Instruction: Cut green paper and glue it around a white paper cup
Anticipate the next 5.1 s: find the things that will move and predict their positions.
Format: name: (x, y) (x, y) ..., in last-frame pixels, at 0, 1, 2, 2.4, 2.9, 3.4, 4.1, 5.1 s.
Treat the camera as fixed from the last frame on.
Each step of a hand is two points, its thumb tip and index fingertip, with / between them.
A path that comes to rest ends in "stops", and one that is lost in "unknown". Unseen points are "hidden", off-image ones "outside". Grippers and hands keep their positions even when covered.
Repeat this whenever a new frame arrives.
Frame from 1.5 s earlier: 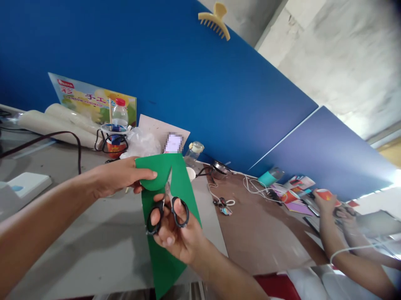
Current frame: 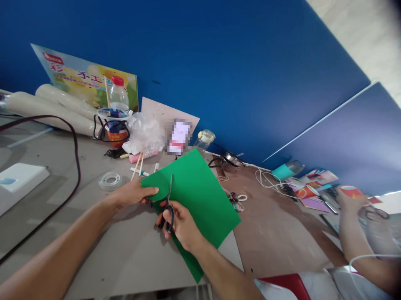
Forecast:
black-handled scissors: (169, 205) (169, 205) (168, 204) (169, 203) (167, 198) (166, 196) (166, 201) (167, 200)
large green paper sheet: hidden (193, 203) (195, 202) (194, 203) (186, 205) (186, 212) (187, 222) (183, 223)
right hand: (164, 208)/(162, 207) (166, 208)/(162, 205) (162, 209)/(162, 205) (163, 209)/(164, 205) (171, 201)/(163, 201) (161, 200)/(159, 198) (157, 204)/(159, 203) (161, 206)/(160, 203)

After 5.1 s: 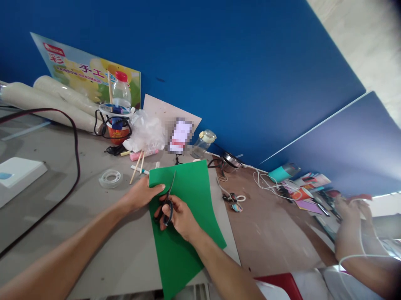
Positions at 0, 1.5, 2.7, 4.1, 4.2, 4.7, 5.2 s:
black-handled scissors: (169, 199) (170, 198) (171, 197) (160, 203) (162, 203) (170, 199) (168, 198)
large green paper sheet: (185, 223) (185, 221) (183, 223) (168, 243) (170, 243) (170, 239) (172, 239)
left hand: (166, 186)/(162, 190) (164, 187)/(162, 190) (164, 187)/(163, 189) (157, 189)/(153, 190) (159, 189)/(154, 191) (171, 190)/(163, 194) (165, 190)/(160, 194)
right hand: (164, 205)/(162, 202) (165, 203)/(164, 199) (169, 202)/(165, 199) (155, 206)/(154, 206) (156, 208)/(156, 208) (167, 200)/(163, 201) (164, 201)/(162, 200)

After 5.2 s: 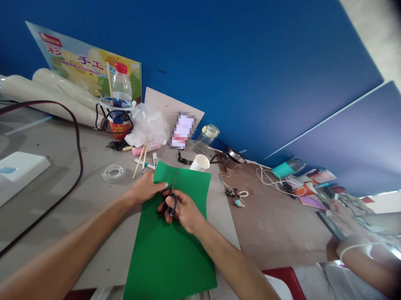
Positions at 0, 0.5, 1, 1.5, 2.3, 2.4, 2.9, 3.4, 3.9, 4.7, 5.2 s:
large green paper sheet: (175, 233) (175, 233) (172, 234) (171, 233) (172, 233) (172, 233) (167, 236) (166, 236) (166, 237) (166, 233) (165, 230)
left hand: (167, 185)/(162, 189) (168, 186)/(162, 189) (168, 187)/(162, 189) (169, 187)/(162, 191) (167, 186)/(160, 191) (167, 187)/(159, 190) (166, 189)/(158, 192) (166, 188)/(156, 191) (165, 188)/(156, 191) (171, 188)/(169, 182) (168, 180)/(164, 183)

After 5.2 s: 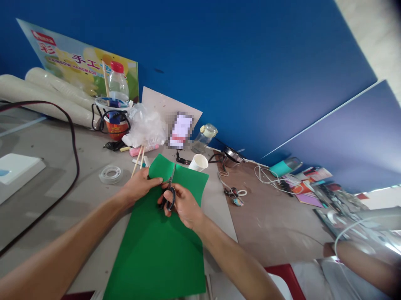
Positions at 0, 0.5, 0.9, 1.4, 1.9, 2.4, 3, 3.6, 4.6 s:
large green paper sheet: (164, 230) (156, 234) (151, 235) stops

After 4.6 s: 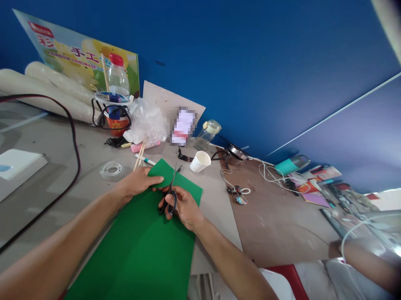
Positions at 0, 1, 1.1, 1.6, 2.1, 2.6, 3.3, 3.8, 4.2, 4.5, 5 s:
large green paper sheet: (149, 236) (150, 237) (150, 237) (152, 237) (153, 239) (161, 238) stops

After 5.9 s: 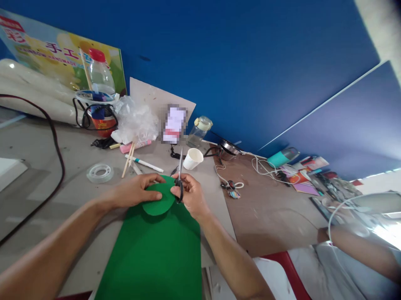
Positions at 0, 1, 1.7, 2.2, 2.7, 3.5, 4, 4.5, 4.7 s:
black-handled scissors: (179, 178) (172, 189) (165, 191) stops
small rounded green paper piece: (159, 197) (150, 166) stops
left hand: (162, 195)/(166, 186) (159, 171)/(154, 174) (161, 172)/(153, 178) stops
right hand: (169, 188)/(174, 177) (160, 195)/(166, 185) (155, 198)/(158, 187) stops

